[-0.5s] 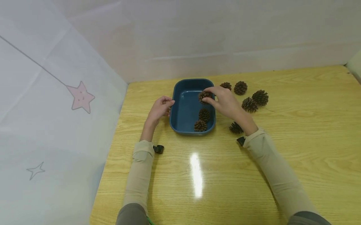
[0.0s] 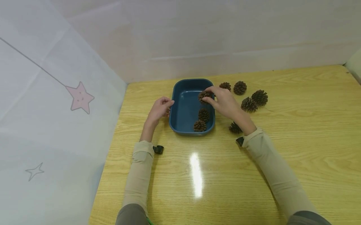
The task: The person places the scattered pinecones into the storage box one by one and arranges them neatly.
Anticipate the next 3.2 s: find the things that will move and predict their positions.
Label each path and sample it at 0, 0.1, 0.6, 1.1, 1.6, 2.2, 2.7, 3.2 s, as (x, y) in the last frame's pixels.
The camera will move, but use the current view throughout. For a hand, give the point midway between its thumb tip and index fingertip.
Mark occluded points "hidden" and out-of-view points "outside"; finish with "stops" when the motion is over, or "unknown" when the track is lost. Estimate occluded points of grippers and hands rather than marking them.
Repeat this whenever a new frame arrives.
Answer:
brown pinecone: (205, 97) (205, 97) (206, 97) (205, 100) (206, 102) (205, 103) (205, 107) (203, 108)
right hand: (199, 96) (199, 95) (200, 96) (199, 100) (197, 100) (198, 103) (197, 106) (203, 99)

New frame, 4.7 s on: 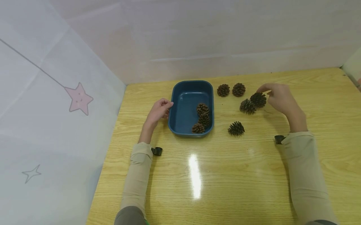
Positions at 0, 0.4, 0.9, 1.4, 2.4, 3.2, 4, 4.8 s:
right hand: (262, 94) (257, 96) (254, 97) (251, 95) (252, 95) (252, 95) stops

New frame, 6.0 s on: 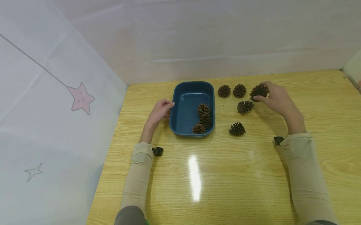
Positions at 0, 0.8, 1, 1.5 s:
large dark pinecone: (259, 92) (256, 92) (255, 92) (252, 90)
right hand: (252, 89) (249, 89) (248, 89) (244, 87)

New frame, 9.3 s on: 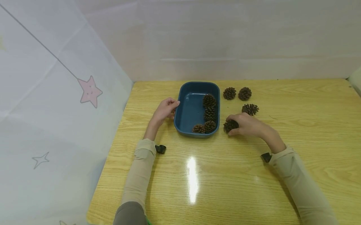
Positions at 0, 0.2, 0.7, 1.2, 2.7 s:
dark oval pinecone: (231, 126) (231, 125) (233, 121) (233, 116) (222, 106)
right hand: (222, 127) (222, 126) (223, 123) (224, 118) (212, 107)

